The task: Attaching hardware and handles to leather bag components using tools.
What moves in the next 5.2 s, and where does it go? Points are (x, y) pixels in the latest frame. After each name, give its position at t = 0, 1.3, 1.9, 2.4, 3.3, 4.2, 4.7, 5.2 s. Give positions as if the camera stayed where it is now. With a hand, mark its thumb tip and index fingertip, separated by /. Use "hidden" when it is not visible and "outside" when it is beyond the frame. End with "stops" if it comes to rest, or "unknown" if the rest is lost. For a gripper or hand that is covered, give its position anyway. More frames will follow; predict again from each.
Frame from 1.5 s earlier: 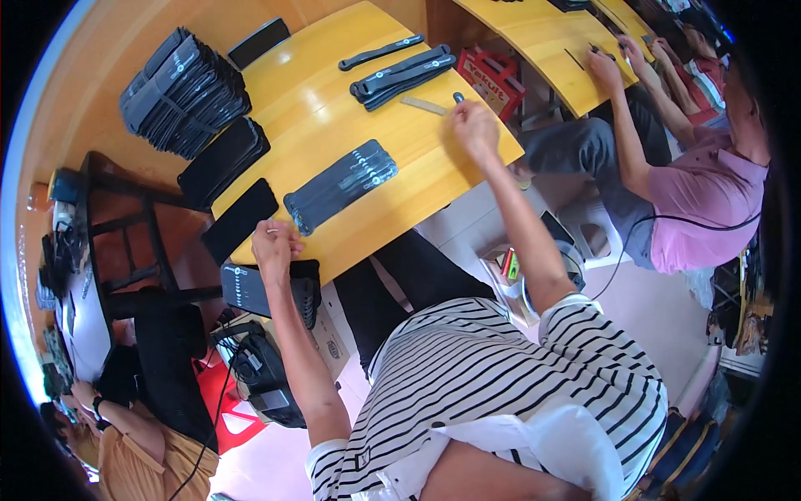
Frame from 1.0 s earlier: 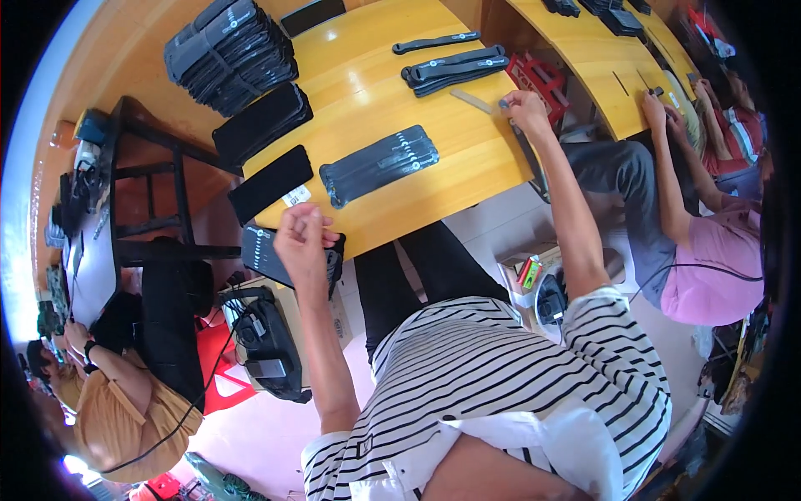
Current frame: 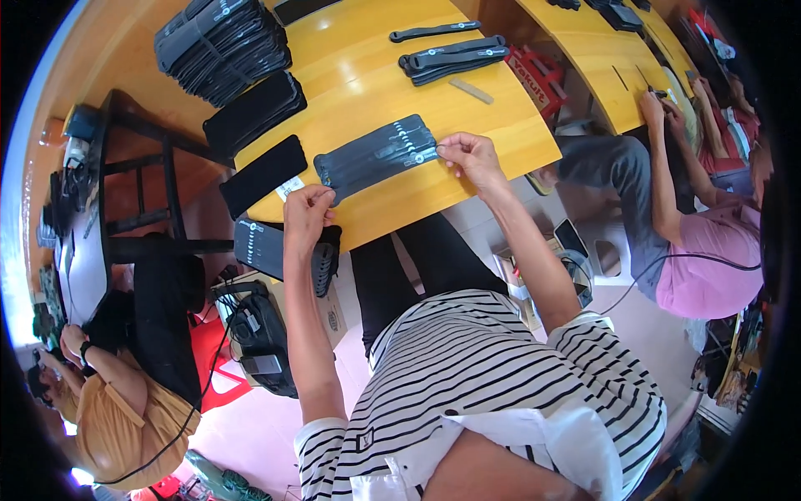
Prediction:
sheet of overlapping black straps: (374, 155) (374, 155) (374, 155) (376, 156) (371, 158) (401, 151) (356, 158) (354, 221)
left hand: (332, 191)/(333, 194) (336, 190)/(333, 196) (335, 190)/(329, 197) (352, 163)/(333, 148) (337, 167)/(307, 162) (378, 123)/(366, 143) (274, 178)/(288, 202) (297, 199)/(291, 180)
right hand: (438, 149)/(440, 149) (436, 148)/(439, 147) (436, 147)/(440, 146) (403, 147)/(400, 131) (415, 136)/(418, 112) (467, 113)/(450, 105) (439, 165)/(404, 140) (385, 203)/(362, 192)

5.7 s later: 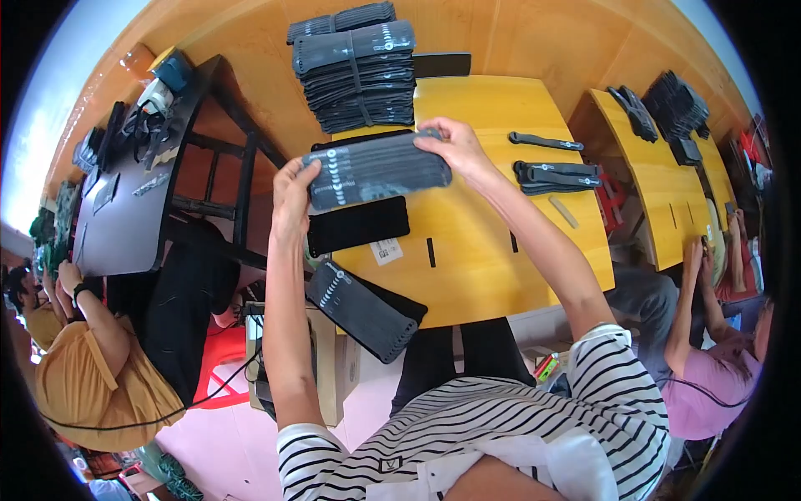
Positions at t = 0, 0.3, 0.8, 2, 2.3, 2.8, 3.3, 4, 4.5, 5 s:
sheet of overlapping black straps: (377, 170) (362, 154) (366, 154) (367, 148) stops
sheet of overlapping black straps: (358, 225) (358, 225) (358, 225) (372, 236) (403, 255) (454, 305) (501, 318) (503, 237) (505, 229) (510, 229)
left hand: (320, 163)/(327, 160) (312, 145)/(312, 142) (321, 148)/(311, 146) (311, 229)/(294, 232) (333, 254)/(329, 247) (469, 280)/(467, 276) (498, 279)/(503, 277) (496, 286)/(492, 260) (492, 302)/(491, 286) (501, 299)/(498, 287)
right hand: (416, 143)/(416, 134) (395, 130)/(402, 121) (400, 136)/(407, 125) (488, 254)/(482, 237) (479, 248)/(471, 234) (493, 262)/(492, 248) (546, 284)/(543, 273) (530, 308)/(523, 294) (522, 297)/(527, 302) (524, 296)/(518, 296)

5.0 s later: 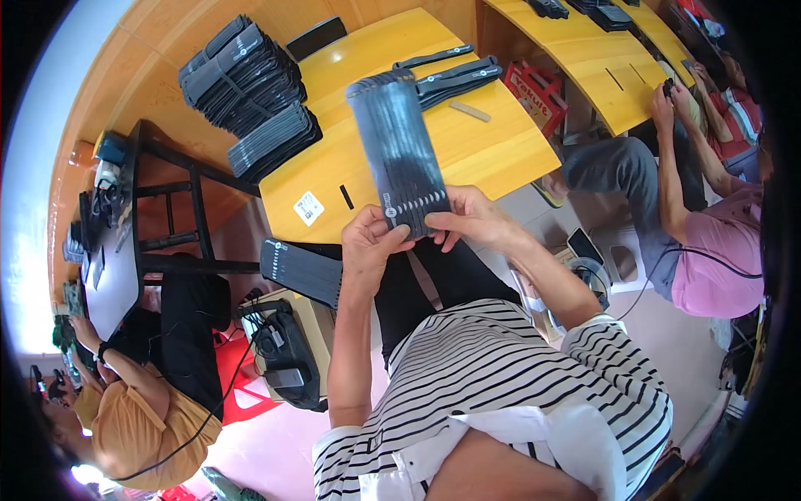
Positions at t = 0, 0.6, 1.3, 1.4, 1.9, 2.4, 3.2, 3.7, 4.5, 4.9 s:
sheet of overlapping black straps: (399, 153) (395, 169) (408, 176) (405, 182) (391, 180) (366, 195) (276, 174) (242, 126) (260, 140) (253, 145)
left hand: (406, 226)/(399, 215) (406, 212)/(403, 197) (411, 234)/(413, 248) (410, 237)/(411, 253) (412, 233)/(417, 240) (396, 220)/(395, 216) (247, 199)/(244, 194) (216, 165)/(216, 154) (228, 180)/(232, 145) (254, 287)/(245, 281)
right hand: (428, 215)/(425, 218) (429, 223)/(428, 230) (430, 236)/(445, 251) (430, 237)/(449, 254) (434, 243)/(458, 251) (430, 217)/(422, 217) (318, 140)/(316, 129) (288, 102)/(277, 99) (316, 121)/(295, 117) (320, 277)/(310, 240)

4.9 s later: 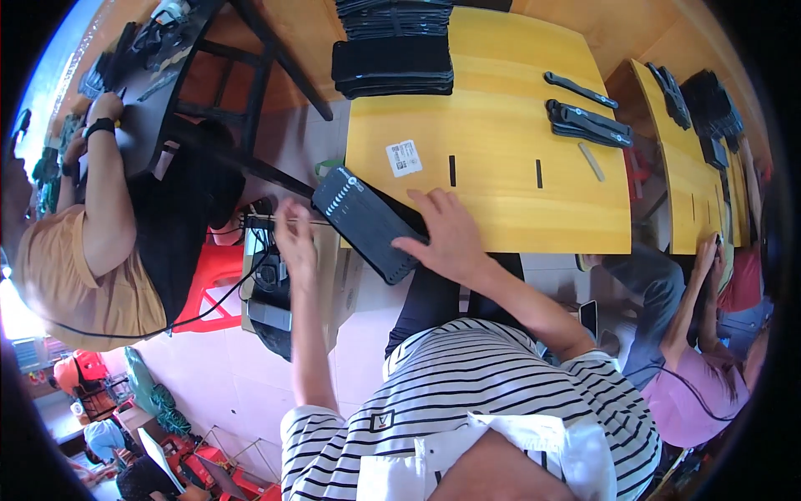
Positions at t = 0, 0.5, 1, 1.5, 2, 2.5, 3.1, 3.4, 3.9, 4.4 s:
sheet of overlapping black straps: (368, 225) (367, 218) (379, 178) (380, 234) (420, 210) (417, 164) (388, 42) (389, 37) (396, 55) (396, 57)
left hand: (304, 207)/(291, 196) (359, 240)/(342, 226) (345, 238)/(341, 225) (382, 235)/(384, 209) (413, 218)/(408, 195) (361, 164)/(359, 157) (332, 43)/(328, 36) (324, 45)/(328, 34) (329, 69)/(342, 54) (331, 73)/(342, 57)
right hand: (405, 234)/(414, 191) (391, 247)/(393, 204) (422, 194)/(406, 185) (455, 262)/(435, 236) (511, 222)/(502, 201) (484, 164)/(485, 155) (450, 36)/(460, 39) (468, 43)/(450, 32) (461, 56)/(442, 50) (459, 66)/(442, 59)

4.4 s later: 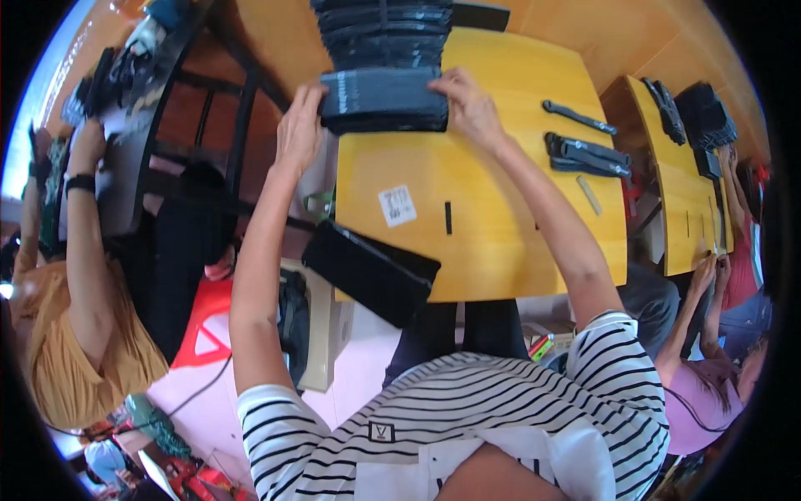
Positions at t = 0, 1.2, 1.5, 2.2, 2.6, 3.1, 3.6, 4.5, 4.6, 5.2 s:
sheet of overlapping black straps: (368, 274) (376, 274) (377, 235) (452, 236) (435, 263) (450, 246) (404, 189) (373, 95) stops
left hand: (312, 112)/(323, 93) (319, 269)/(306, 258) (353, 272)/(314, 253) (324, 267)/(298, 249) (373, 240)/(368, 229) (382, 253)/(374, 246) (328, 187)/(329, 183) (323, 90)/(311, 85) (321, 86)/(309, 83) (325, 279)/(306, 264)
right hand: (450, 99)/(432, 92) (404, 273)/(404, 256) (418, 246)/(419, 245) (489, 250)/(471, 239) (497, 242)/(472, 250) (514, 233)/(499, 238) (470, 175)/(468, 189) (431, 81)/(441, 75) (441, 77)/(448, 72) (407, 287)/(414, 246)

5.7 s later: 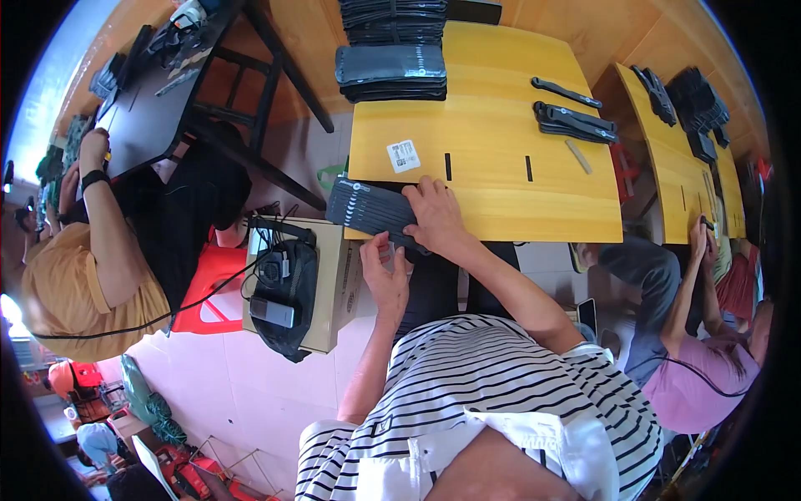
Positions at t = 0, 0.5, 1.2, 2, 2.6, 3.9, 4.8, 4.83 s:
sheet of overlapping black straps: (378, 213) (387, 191) (420, 185) (525, 182) (514, 195) (483, 162) stops
sheet of overlapping black straps: (416, 194) (416, 194) (381, 177) (418, 199) (364, 219) (401, 212) (414, 219) (414, 219)
left hand: (398, 250)/(385, 236) (366, 245)/(355, 234) (393, 201)/(382, 193) (404, 195)/(380, 179) (375, 194)/(392, 201) (382, 206)/(371, 180) (379, 228)/(367, 214) (379, 229)/(368, 216)
right hand: (411, 227)/(410, 195) (411, 223)/(409, 207) (433, 225)/(426, 206) (518, 217)/(517, 201) (512, 231)/(508, 214) (451, 221)/(446, 213) (579, 166)/(583, 163) (578, 167)/(583, 165)

